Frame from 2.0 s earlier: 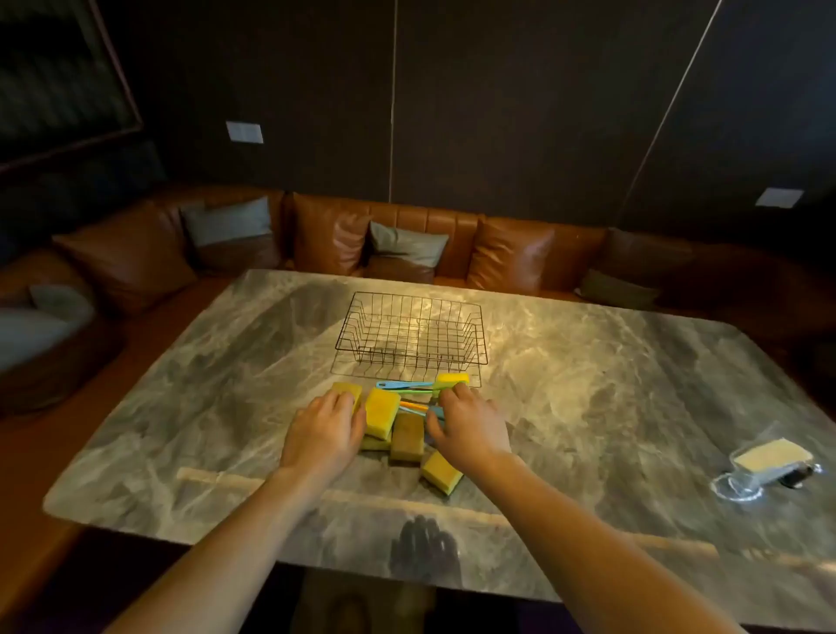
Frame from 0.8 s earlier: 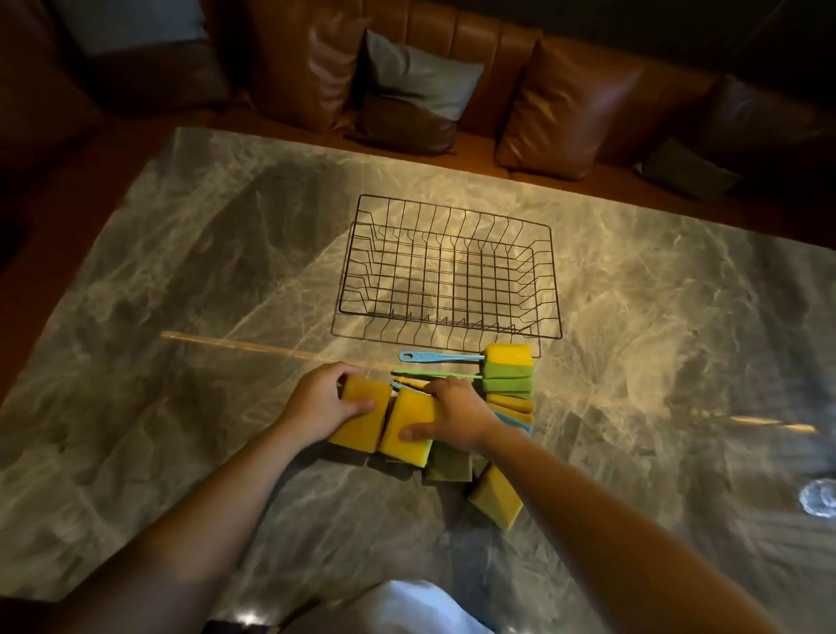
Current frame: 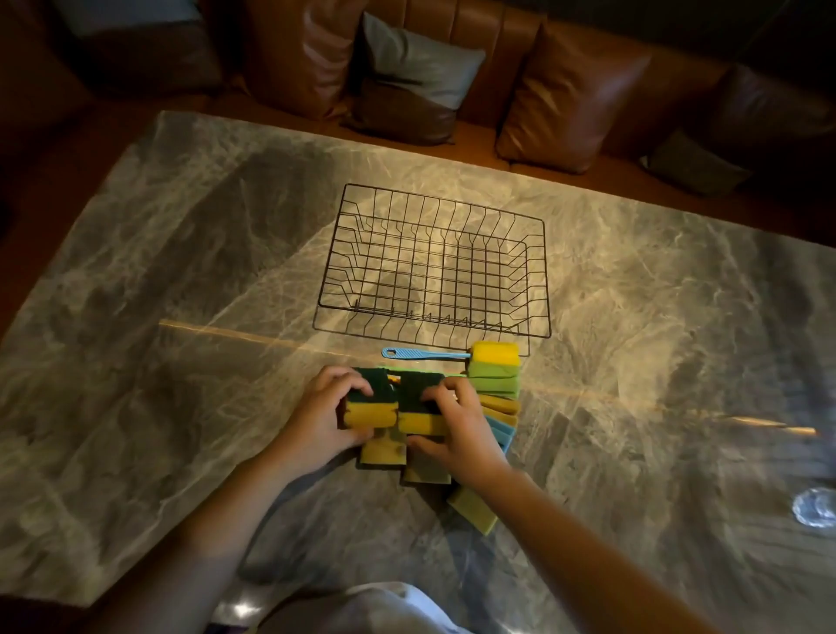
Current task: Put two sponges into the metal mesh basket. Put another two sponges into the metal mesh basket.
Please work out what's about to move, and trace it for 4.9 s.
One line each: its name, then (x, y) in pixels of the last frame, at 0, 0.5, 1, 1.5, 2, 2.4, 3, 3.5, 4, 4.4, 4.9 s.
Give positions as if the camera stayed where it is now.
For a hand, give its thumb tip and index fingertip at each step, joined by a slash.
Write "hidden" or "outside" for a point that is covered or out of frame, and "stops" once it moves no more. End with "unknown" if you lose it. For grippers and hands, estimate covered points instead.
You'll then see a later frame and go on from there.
yellow and green sponge: (371, 397) (361, 411) (376, 392) (406, 237) (404, 246) (378, 242) stops
yellow and green sponge: (421, 403) (422, 415) (426, 400) (467, 256) (441, 252) (432, 252) (413, 246) stops
yellow and green sponge: (340, 424) (340, 424) (340, 424) (340, 424) (340, 424) (340, 424) (340, 424) (340, 424) (337, 411) (348, 384) (348, 405)
yellow and green sponge: (383, 448) (383, 448) (383, 448) (383, 448) (383, 448) (383, 448) (383, 448) (383, 448) (381, 439) (407, 398) (410, 398)
left hand: (371, 434)/(371, 398) (363, 422)/(344, 378) (367, 394)/(357, 368) (399, 233)/(389, 217) (395, 240)/(391, 228) (369, 260)/(336, 231) (372, 267)/(342, 229) (346, 370)/(344, 352) (352, 387)/(328, 381) (352, 405)/(347, 375) (347, 423)/(338, 412)
right hand: (410, 438)/(420, 397) (416, 424)/(439, 391) (444, 395)/(449, 360) (482, 249)/(492, 226) (454, 251)/(461, 236) (447, 252)/(454, 237) (428, 240)/(440, 232) (386, 384)/(393, 370) (373, 445)/(389, 407) (401, 412)/(415, 371) (395, 426)/(410, 419)

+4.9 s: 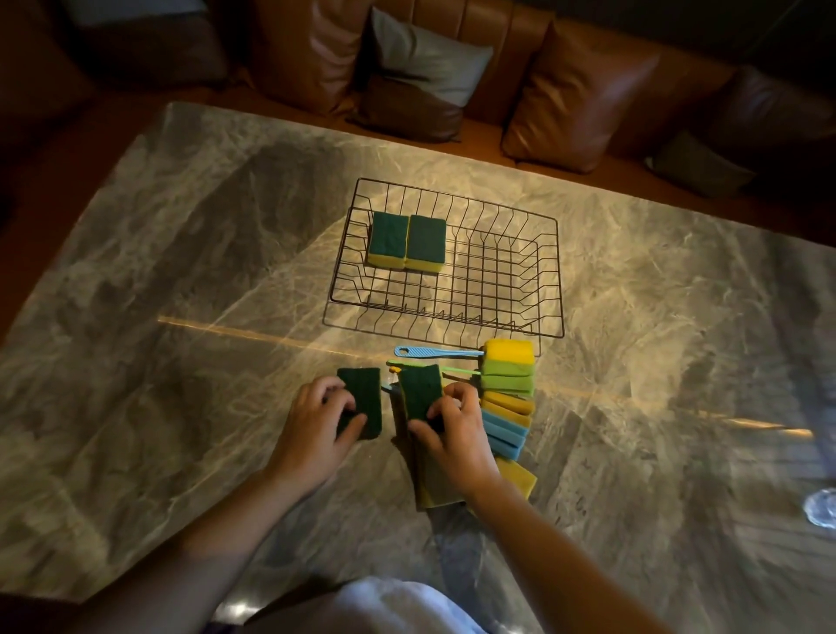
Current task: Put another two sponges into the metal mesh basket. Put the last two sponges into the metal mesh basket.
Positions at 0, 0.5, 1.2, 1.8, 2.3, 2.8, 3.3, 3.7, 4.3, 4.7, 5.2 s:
yellow and green sponge: (359, 403) (361, 404) (470, 251) (465, 249) (460, 254) (460, 248) stops
yellow and green sponge: (422, 396) (420, 407) (525, 261) (508, 254) (501, 258) (491, 259) stops
yellow and green sponge: (436, 480) (436, 480) (436, 480) (436, 480) (436, 480) (436, 480) (436, 480) (436, 480) (436, 480) (442, 472) (425, 438)
yellow and green sponge: (512, 484) (512, 484) (512, 484) (512, 484) (512, 484) (512, 484) (512, 484) (512, 484) (512, 484) (498, 493) (501, 494)
left hand: (362, 421)/(353, 410) (356, 405)/(346, 391) (469, 241)/(456, 231) (465, 240)/(451, 225) (452, 256)/(461, 233) (469, 264)/(459, 230) (466, 265)/(458, 231) (472, 261)/(463, 222) (448, 430)/(428, 399) (457, 483)/(427, 438) (427, 471)/(423, 439)
right hand: (410, 424)/(425, 417) (432, 410)/(443, 375) (548, 258)/(555, 241) (529, 249)/(534, 238) (518, 254)/(525, 243) (501, 263)/(508, 249) (491, 270)/(502, 248) (494, 263)/(511, 243) (528, 436)/(544, 417) (492, 498)/(530, 490) (503, 507)/(526, 501)

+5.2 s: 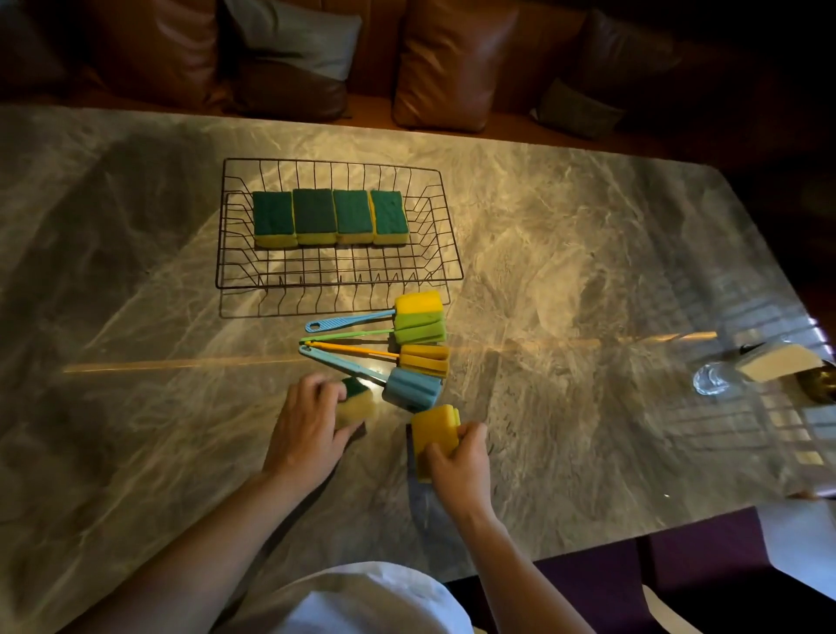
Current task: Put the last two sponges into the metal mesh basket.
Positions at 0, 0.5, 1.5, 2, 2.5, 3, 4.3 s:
yellow and green sponge: (353, 404) (350, 415) (310, 376) (283, 232) (275, 201) (270, 200) (266, 196)
yellow and green sponge: (435, 438) (414, 439) (391, 409) (374, 252) (328, 203) (313, 204) (308, 194)
left hand: (355, 432)/(342, 401) (362, 438)/(335, 420) (299, 379)/(282, 350) (272, 232)/(254, 206) (260, 191)/(249, 175) (278, 219)/(257, 183) (354, 334)/(349, 314)
right hand: (434, 446)/(453, 435) (391, 461)/(415, 425) (404, 415)/(414, 383) (384, 247)/(394, 222) (337, 190)/(349, 174) (322, 195)/(334, 180) (413, 300)/(416, 290)

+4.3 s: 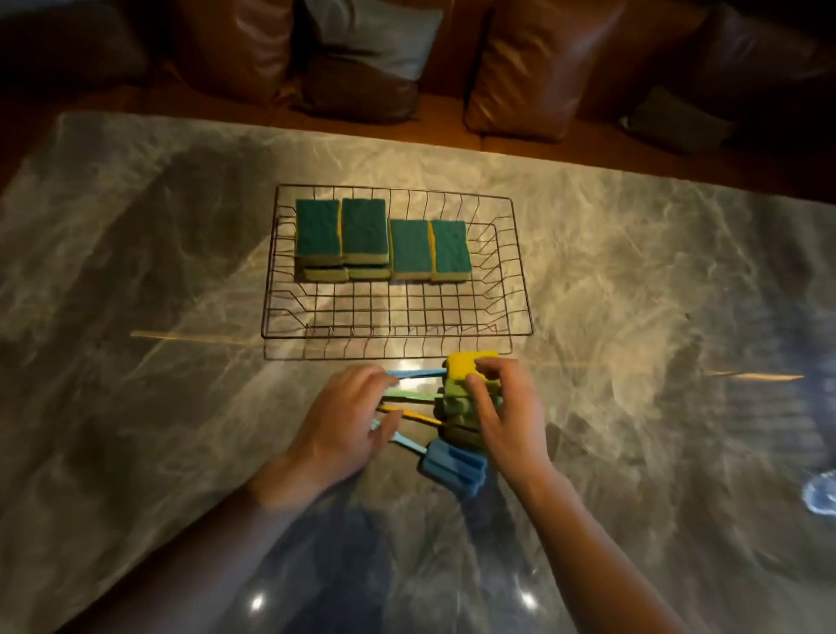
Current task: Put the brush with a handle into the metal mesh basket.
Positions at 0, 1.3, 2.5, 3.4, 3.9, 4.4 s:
green sponge brush: (436, 399) (445, 390) (443, 281) (441, 286) stops
orange sponge brush: (435, 422) (439, 431) (441, 306) (449, 303) (449, 305) (441, 308)
left hand: (398, 411)/(395, 383) (465, 459)/(459, 413) (465, 313)/(465, 295) (467, 310)/(456, 297) (466, 309)/(449, 277) (464, 315)/(447, 279)
right hand: (471, 379)/(475, 364) (487, 422)/(503, 409) (487, 280)/(482, 266) (497, 297)/(483, 281) (477, 313)/(477, 285) (481, 306)/(482, 274)

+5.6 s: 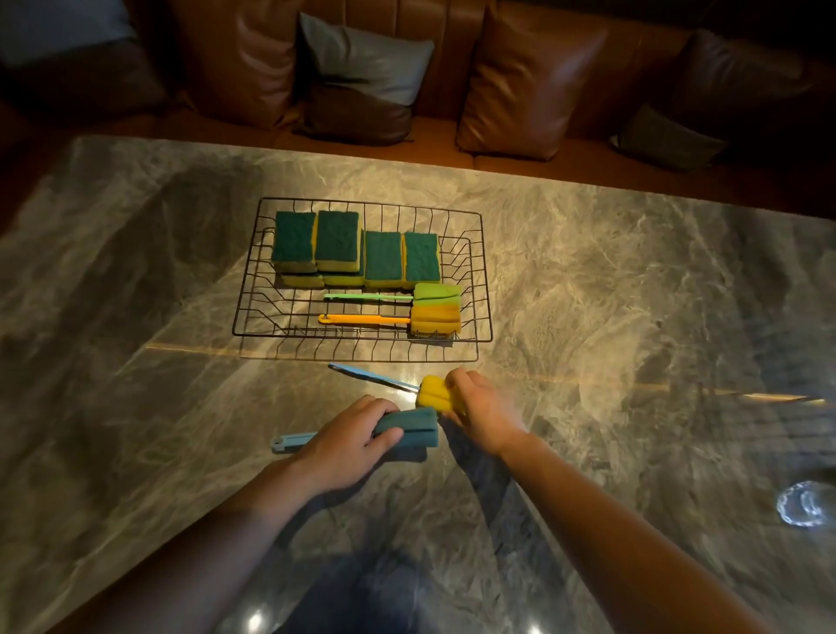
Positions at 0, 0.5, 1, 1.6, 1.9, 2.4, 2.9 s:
yellow sponge brush with blue handle: (405, 387) (409, 303) (412, 288) (410, 296) stops
blue sponge brush: (366, 434) (371, 354) (409, 316) stops
left hand: (402, 430)/(403, 418) (407, 348)/(412, 334) (443, 307)/(439, 299) (444, 310)/(432, 269) (444, 306)/(439, 270) (443, 308)/(439, 270) (420, 302)/(398, 250)
right hand: (443, 415)/(448, 386) (458, 324)/(461, 302) (455, 293)/(456, 279) (457, 313)/(454, 277) (460, 317)/(458, 283) (452, 315)/(455, 280) (435, 309)/(459, 262)

